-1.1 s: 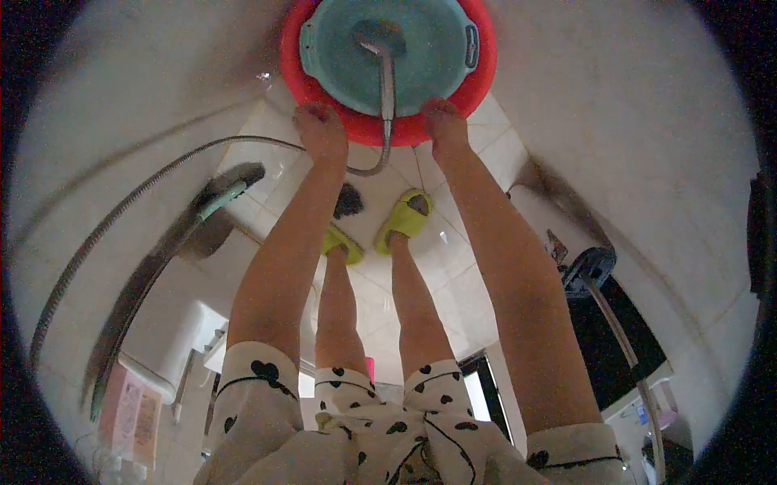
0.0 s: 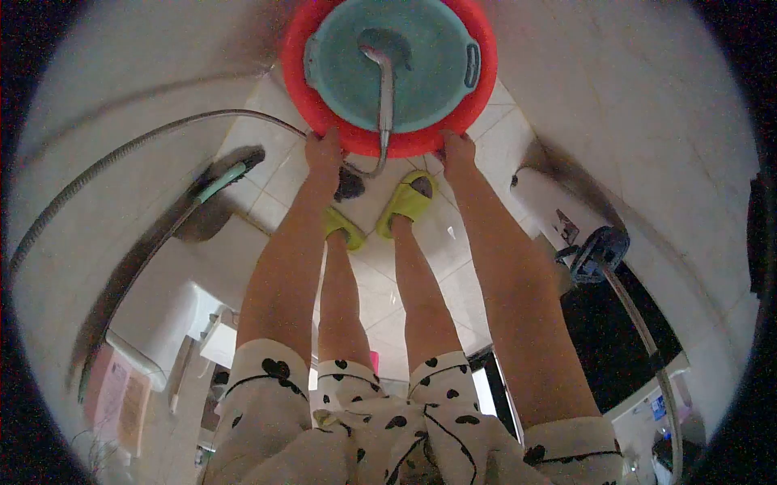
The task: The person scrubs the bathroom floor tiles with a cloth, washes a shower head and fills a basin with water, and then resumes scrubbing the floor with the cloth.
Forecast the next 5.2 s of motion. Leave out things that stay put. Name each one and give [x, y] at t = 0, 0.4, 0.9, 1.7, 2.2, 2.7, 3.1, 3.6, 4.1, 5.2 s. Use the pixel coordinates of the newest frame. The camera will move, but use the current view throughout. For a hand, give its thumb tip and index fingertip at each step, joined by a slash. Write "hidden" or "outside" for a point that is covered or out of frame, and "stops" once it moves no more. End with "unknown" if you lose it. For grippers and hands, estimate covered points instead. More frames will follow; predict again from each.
red plastic bucket: [388, 67] [401, 115] [409, 138] [420, 182] [420, 215] [401, 235] [390, 251] [387, 251] [386, 248] [384, 242]
teal plastic basin: [391, 61] [406, 113] [416, 131] [429, 176] [436, 212] [419, 239] [402, 255] [392, 255] [391, 254] [380, 263]
chrome shower head: [385, 80] [399, 133] [405, 154] [409, 205] [403, 236] [372, 257] [362, 273] [350, 284] [350, 284] [341, 257]
left hand: [332, 126]/[330, 128] [349, 178]/[345, 180] [362, 199]/[356, 195] [375, 232]/[370, 229] [370, 256]/[361, 251] [341, 257]/[332, 248] [328, 290]/[322, 279] [356, 297]/[353, 288] [351, 290]/[343, 280] [309, 272]/[303, 260]
right hand: [442, 127]/[445, 124] [448, 181]/[453, 177] [454, 200]/[456, 192] [465, 237]/[464, 227] [445, 268]/[445, 260] [403, 290]/[402, 282] [383, 304]/[382, 299] [417, 243]/[416, 227] [424, 231]/[420, 212] [445, 248]/[453, 231]

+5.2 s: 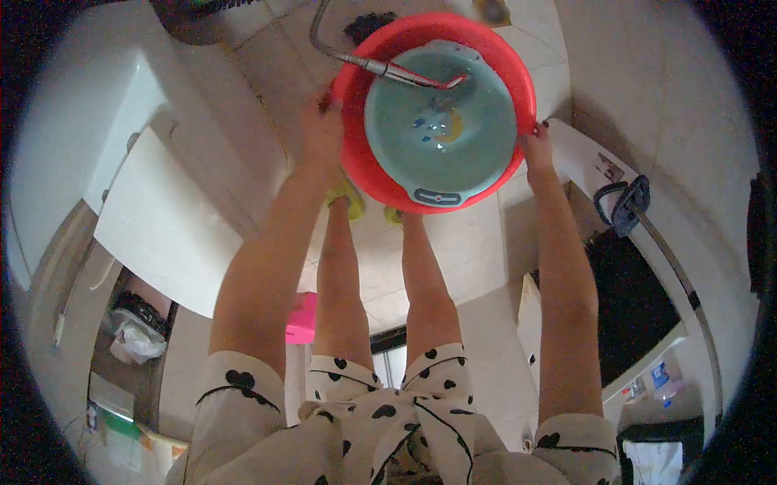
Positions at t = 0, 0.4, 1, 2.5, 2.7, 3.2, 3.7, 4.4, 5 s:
red plastic bucket: [433, 113] [377, 110] [339, 61] [307, 62] stops
teal plastic basin: [439, 124] [372, 121] [326, 64] [325, 46] stops
chrome shower head: [415, 79] [365, 70] [310, 22] [305, 21] [305, 21] [305, 21] [305, 21] [305, 21] hidden
dark cleaning cloth: [368, 25] [368, 25] [368, 25] [368, 25] [368, 25] [368, 25] [368, 25] outside outside
left hand: [338, 99]/[335, 80] [283, 58]/[286, 47] [224, 31]/[221, 21] [286, 41]/[231, 24] [384, 11]/outside outside outside outside outside
right hand: [518, 135]/[524, 123] [457, 163]/[464, 146] [431, 80]/[441, 57] [417, 38]/outside [416, 32]/outside outside outside outside outside

